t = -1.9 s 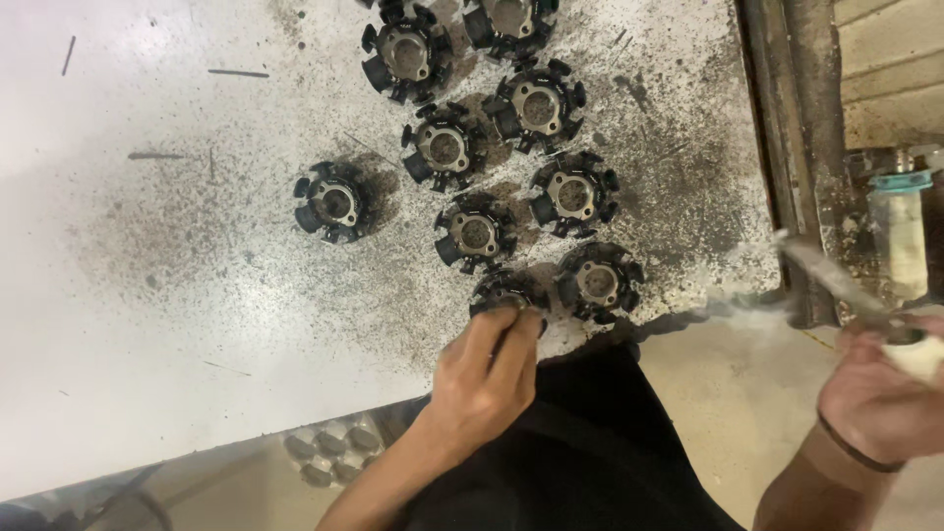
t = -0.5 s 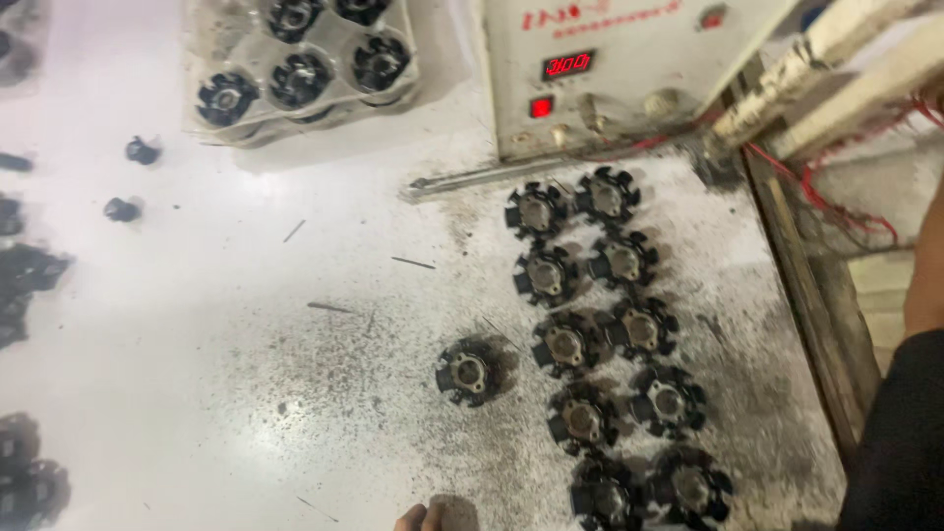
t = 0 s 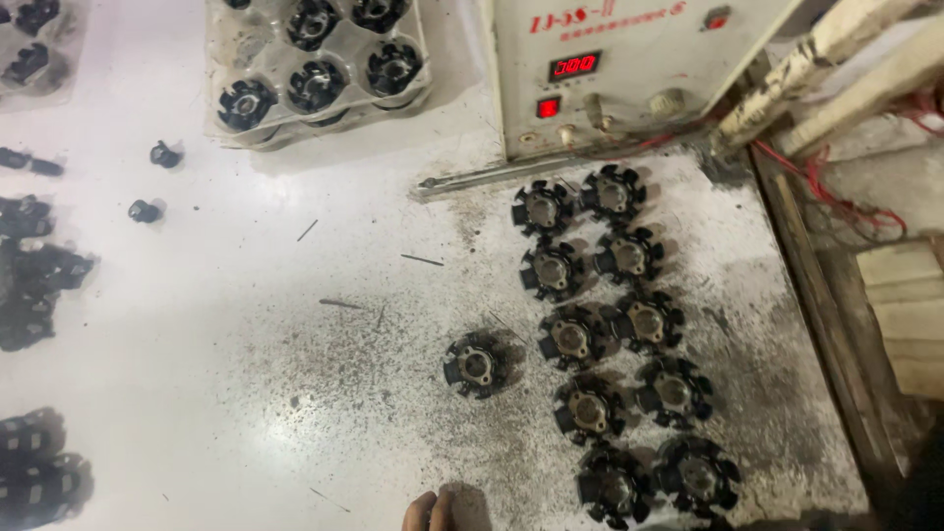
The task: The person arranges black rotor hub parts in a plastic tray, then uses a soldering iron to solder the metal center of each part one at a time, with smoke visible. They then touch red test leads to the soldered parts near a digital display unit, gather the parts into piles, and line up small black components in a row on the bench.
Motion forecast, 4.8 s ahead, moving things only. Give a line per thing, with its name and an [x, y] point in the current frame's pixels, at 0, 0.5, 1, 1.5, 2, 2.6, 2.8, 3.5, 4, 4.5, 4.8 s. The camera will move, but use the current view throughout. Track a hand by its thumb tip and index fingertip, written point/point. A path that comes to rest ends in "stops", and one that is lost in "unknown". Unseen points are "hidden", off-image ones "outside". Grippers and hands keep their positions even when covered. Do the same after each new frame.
red test leads with white probes: [833, 204] [878, 185] [761, 277] [889, 312] [774, 389] [776, 388] [778, 398] [765, 417] [861, 465] [839, 445] [861, 426]
left hand: [442, 499]/[447, 486] [577, 514]/[593, 523] [836, 442]/[847, 453] outside outside outside outside outside [439, 509]/[456, 511] [329, 499]/[327, 488] [334, 500]/[332, 488]

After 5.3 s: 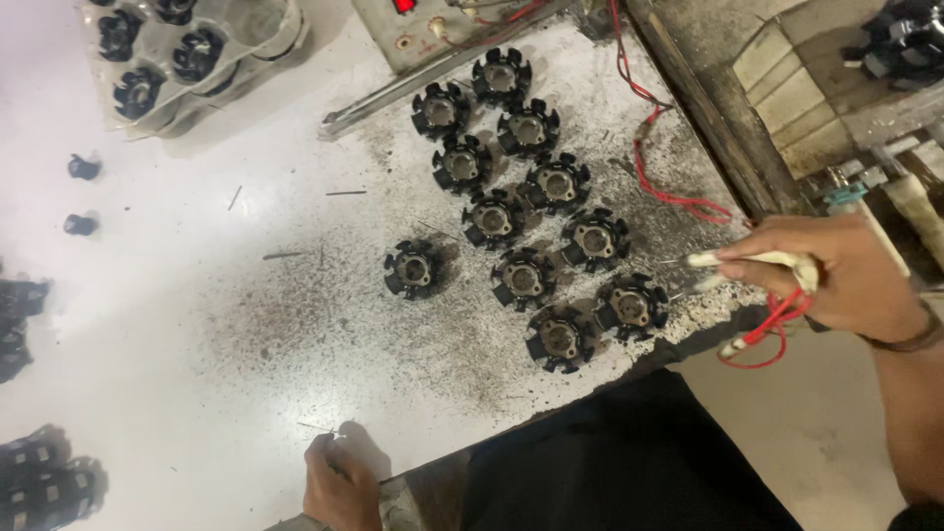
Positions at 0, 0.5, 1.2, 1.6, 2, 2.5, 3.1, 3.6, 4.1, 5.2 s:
red test leads with white probes: [782, 302] [690, 320] [664, 265] [657, 248] [617, 189] [618, 171] [574, 123] [538, 69] [484, 96] [531, 188]
right hand: [726, 277]/[711, 253] [656, 300]/[653, 287] [639, 233]/[633, 220] [621, 227]/[621, 217] [591, 164]/[589, 155] [581, 147]/[581, 136] [547, 102]/[550, 93] [504, 40]/[507, 28] [452, 79]/[457, 68] [499, 175]/[500, 166]

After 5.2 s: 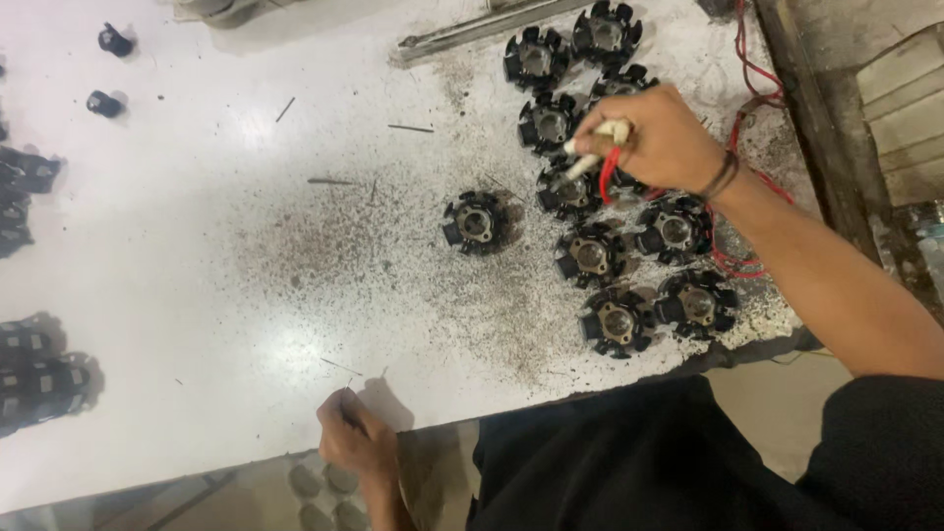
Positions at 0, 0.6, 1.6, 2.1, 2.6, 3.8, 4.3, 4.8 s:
red test leads with white probes: [609, 162] [640, 229] [676, 330] [686, 320] [669, 322] [521, 225] [768, 40] [755, 39]
thin solder wire: [350, 383] [345, 384] [343, 382] [346, 380] [346, 378] [348, 386] [338, 382] [469, 357]
left hand: [344, 397]/[346, 395] [344, 394]/[343, 392] [338, 392]/[339, 393] [344, 392]/[343, 391] [344, 388]/[343, 389] [347, 398]/[344, 395] [346, 396]/[342, 396] [455, 372]/[441, 333]
right hand: [580, 141]/[581, 132] [602, 213]/[601, 203] [639, 326]/[643, 310] [644, 319]/[646, 302] [637, 317]/[638, 301] [499, 218]/[498, 201] [830, 106]/[813, 90] [518, 349]/[489, 334]

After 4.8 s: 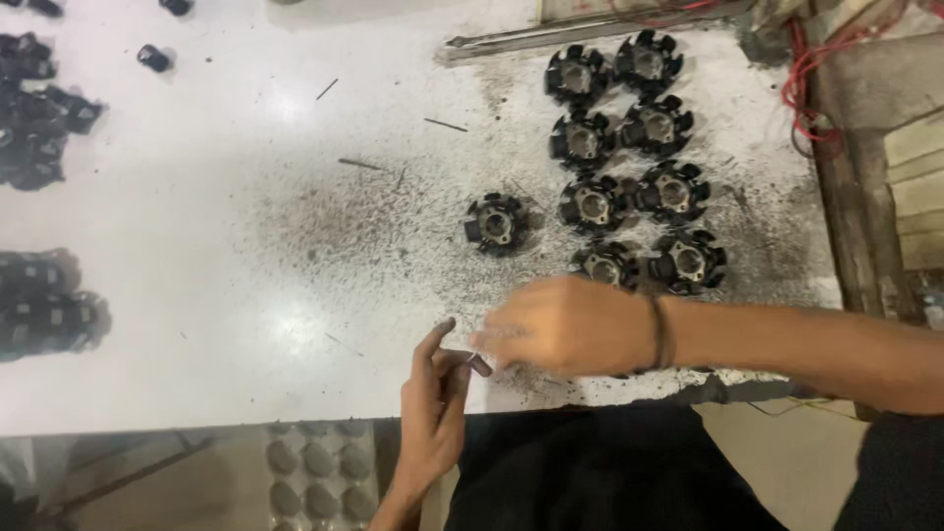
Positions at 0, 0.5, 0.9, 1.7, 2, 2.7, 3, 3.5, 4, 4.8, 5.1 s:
thin solder wire: [472, 355] [368, 329] [365, 326] [358, 334] [357, 337] [348, 307] hidden hidden hidden hidden hidden
clear plastic tray: hidden hidden hidden hidden hidden hidden [268, 306] [315, 282] stops
black rotor hub: [497, 223] [497, 223] [497, 223] [497, 223] [497, 223] [499, 209] [442, 137] [474, 176] stops
black rotor hub: [577, 75] [577, 75] [577, 75] [577, 75] [577, 75] [577, 75] [577, 75] [571, 72] [575, 123] [359, 165] [354, 213]
black rotor hub: [581, 140] [581, 140] [581, 140] [581, 140] [581, 140] [581, 140] [581, 140] [581, 140] [578, 137] [338, 152] [384, 122]
black rotor hub: [618, 346] [618, 346] [618, 346] [618, 346] [618, 346] [618, 346] [618, 346] [623, 339] [362, 127] [320, 96] [320, 96]
left hand: [455, 369]/[446, 329] [335, 418]/[332, 415] [355, 386]/[352, 365] [348, 358]/[350, 353] [346, 388]/[348, 384] unknown
right hand: [522, 355]/[496, 336] [414, 198]/[413, 199] [362, 318]/[331, 267] [362, 357]/[334, 295] [361, 356]/[334, 296] [499, 252]/[481, 195] [446, 178]/[425, 113] [537, 101]/[561, 55] [556, 171]/[590, 138] [371, 223]/[396, 166] [368, 256]/[384, 202]

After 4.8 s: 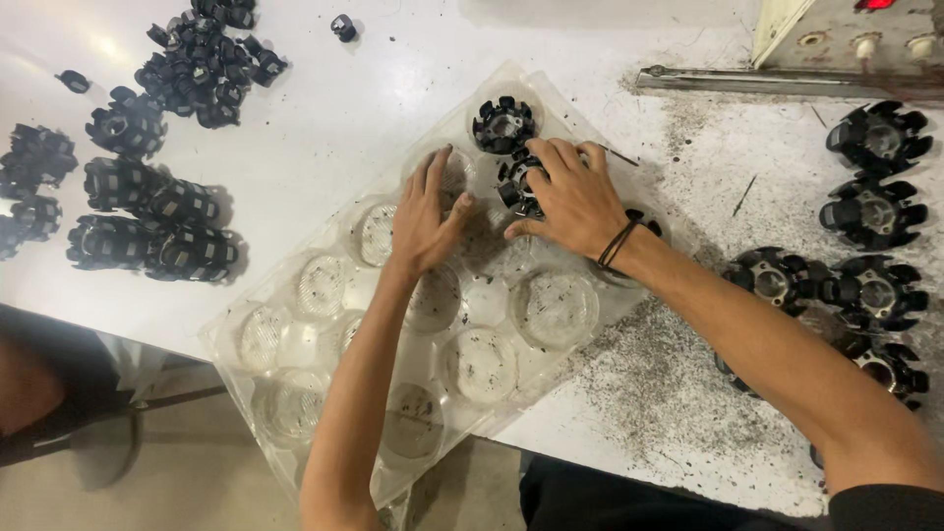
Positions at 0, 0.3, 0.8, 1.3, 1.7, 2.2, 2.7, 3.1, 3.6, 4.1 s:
black rotor hub: [522, 180] [498, 224] [520, 224] stops
black rotor hub: [543, 177] [612, 163] stops
black rotor hub: [769, 282] [769, 282] [769, 282] [774, 263] [773, 370] [422, 171] [411, 219] [411, 238] [448, 217] [453, 217]
black rotor hub: [737, 366] [737, 366] [737, 366] [737, 366] [786, 386] [439, 184] [485, 181] stops
black rotor hub: [879, 139] [879, 139] [868, 135] [865, 188] [856, 266] [606, 293] [523, 354] [521, 261] stops
black rotor hub: [873, 212] [873, 212] [873, 212] [885, 210] [875, 271] [616, 300] [527, 362] [605, 316] stops
black rotor hub: [875, 294] [875, 294] [875, 294] [875, 294] [886, 265] [618, 291] [597, 284] stops
black rotor hub: [882, 375] [882, 375] [882, 375] [882, 375] [882, 375] [882, 375] [882, 375] [882, 375] [854, 458] [543, 391]
black rotor hub: [864, 464] [864, 464] [864, 464] [864, 464] [864, 464] [864, 464] [864, 464] [864, 464] [857, 470] [551, 396]
left hand: [472, 196]/[445, 148] [484, 188]/[444, 140] [498, 212]/[499, 155] [754, 315]/[768, 272] [739, 411]/[765, 366] [457, 195]/[424, 177] [455, 234]/[412, 223] [467, 270]/[407, 242] [507, 240]/[440, 208] [440, 276]/[401, 253]
right hand: [509, 236]/[546, 184] [494, 266]/[522, 216] [798, 169]/[866, 130] [802, 231]/[858, 209] [807, 313]/[879, 291] [605, 349]/[619, 294] [528, 421]/[541, 357] [673, 331]/[674, 287] [807, 474]/[829, 398] [537, 424]/[510, 368]

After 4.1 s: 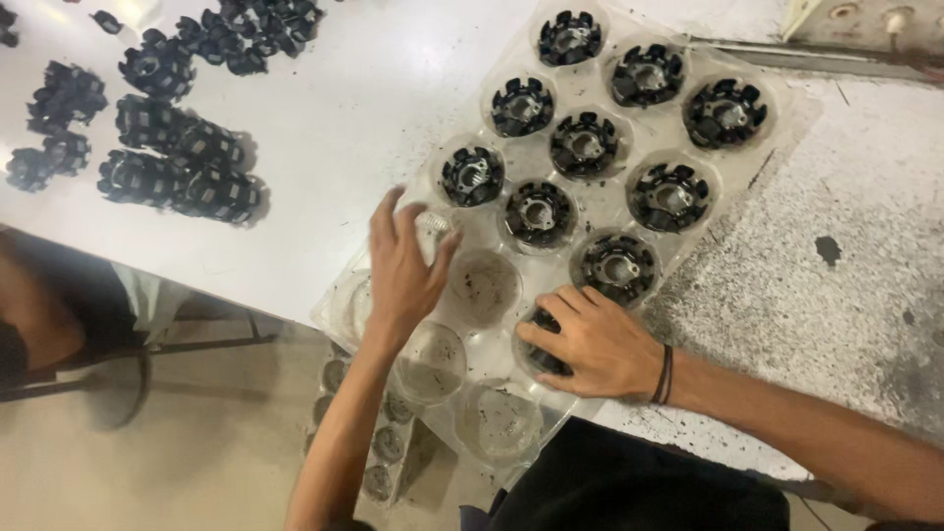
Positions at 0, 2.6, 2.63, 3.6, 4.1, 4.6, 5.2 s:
clear plastic tray: [546, 229] outside outside outside outside stops
black rotor hub: [537, 214] outside outside hidden hidden hidden hidden
black rotor hub: [615, 267] outside outside hidden hidden hidden hidden
black rotor hub: [549, 336] outside outside hidden hidden hidden hidden
black rotor hub: [555, 345] outside outside hidden hidden hidden hidden
pile of small black components: [258, 30] [258, 30] [258, 30] [258, 30] [258, 30] [405, 83] [419, 120]
left hand: [454, 231]/[417, 207] outside outside [370, 127]/[310, 108] [328, 60]/[261, 45] [393, 77]/[364, 61] outside
right hand: [538, 380]/[516, 324] outside outside [592, 248]/[582, 207] [568, 253]/[561, 204] [570, 259]/[564, 208] [570, 269]/[570, 221]

